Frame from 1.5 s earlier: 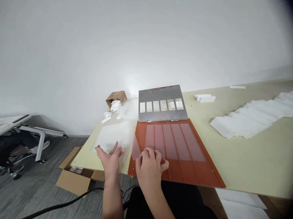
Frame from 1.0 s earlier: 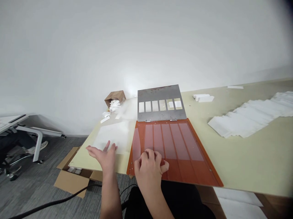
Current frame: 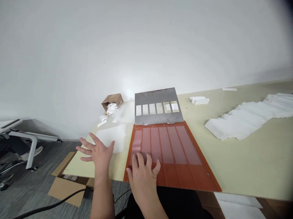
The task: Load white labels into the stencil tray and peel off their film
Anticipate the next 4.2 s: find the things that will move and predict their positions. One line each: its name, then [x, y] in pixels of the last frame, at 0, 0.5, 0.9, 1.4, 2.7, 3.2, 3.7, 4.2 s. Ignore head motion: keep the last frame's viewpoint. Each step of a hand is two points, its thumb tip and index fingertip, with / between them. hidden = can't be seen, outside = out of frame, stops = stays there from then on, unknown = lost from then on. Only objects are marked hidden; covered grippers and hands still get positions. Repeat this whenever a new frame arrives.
grey slotted stencil lid: [157, 106] [157, 106] [157, 106] [157, 106] [151, 109] [157, 143] [155, 147] [152, 138]
left hand: [114, 139]/[89, 133] [134, 116]/[131, 109] [138, 123]/[133, 112] [138, 127]/[132, 112] [131, 124]/[126, 113] [128, 138]/[136, 122] [129, 141]/[139, 125] [115, 128]/[124, 115]
right hand: [130, 167]/[132, 155] [127, 165]/[132, 154] [124, 169]/[133, 155] unknown

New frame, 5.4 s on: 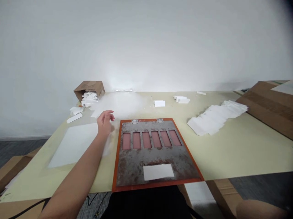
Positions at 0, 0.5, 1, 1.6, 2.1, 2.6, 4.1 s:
stack of white labels: [160, 103] [160, 103] [160, 103] [158, 103] [155, 112] [147, 117] [147, 117]
left hand: [107, 112]/[113, 113] [109, 112]/[113, 111] [112, 113]/[115, 111] [116, 116]/[117, 112] [132, 119]/[132, 115] [146, 118]/[147, 114] [143, 116]/[144, 113]

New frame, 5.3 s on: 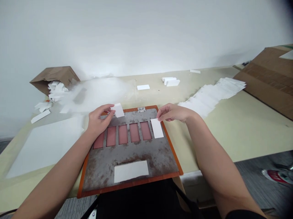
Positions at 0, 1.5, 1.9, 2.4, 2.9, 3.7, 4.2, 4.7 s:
white rectangular label: hidden hidden hidden hidden [129, 116] [145, 130] stops
left hand: [113, 111]/[113, 106] [113, 111]/[113, 106] [114, 111]/[113, 107] [118, 114]/[119, 111] [119, 115]/[119, 111] [117, 113]/[118, 110] stops
right hand: [159, 122]/[159, 120] [157, 123]/[158, 121] [158, 125]/[159, 122] [141, 116]/[134, 106] [134, 117]/[131, 114] [145, 123]/[146, 122] stops

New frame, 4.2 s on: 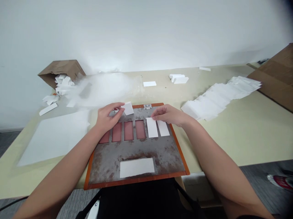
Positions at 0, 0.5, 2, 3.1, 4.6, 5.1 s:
right hand: [152, 120]/[152, 119] [152, 120]/[152, 119] [140, 112]/[133, 108] [141, 121]/[142, 121] stops

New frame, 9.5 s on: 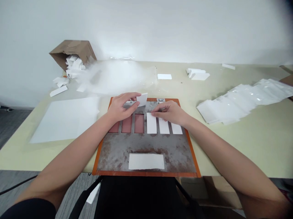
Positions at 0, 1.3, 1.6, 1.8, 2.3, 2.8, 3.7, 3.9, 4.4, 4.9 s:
white rectangular label: hidden hidden [141, 103] [143, 113] [139, 122] stops
right hand: [151, 114]/[151, 116] [153, 101]/[146, 96] [147, 101]/[146, 104] [146, 105]/[147, 104] [141, 115]/[142, 114] [140, 115]/[142, 115] [141, 115]/[142, 115] [141, 115]/[142, 115] [141, 115]/[141, 114] [139, 122]/[138, 118]

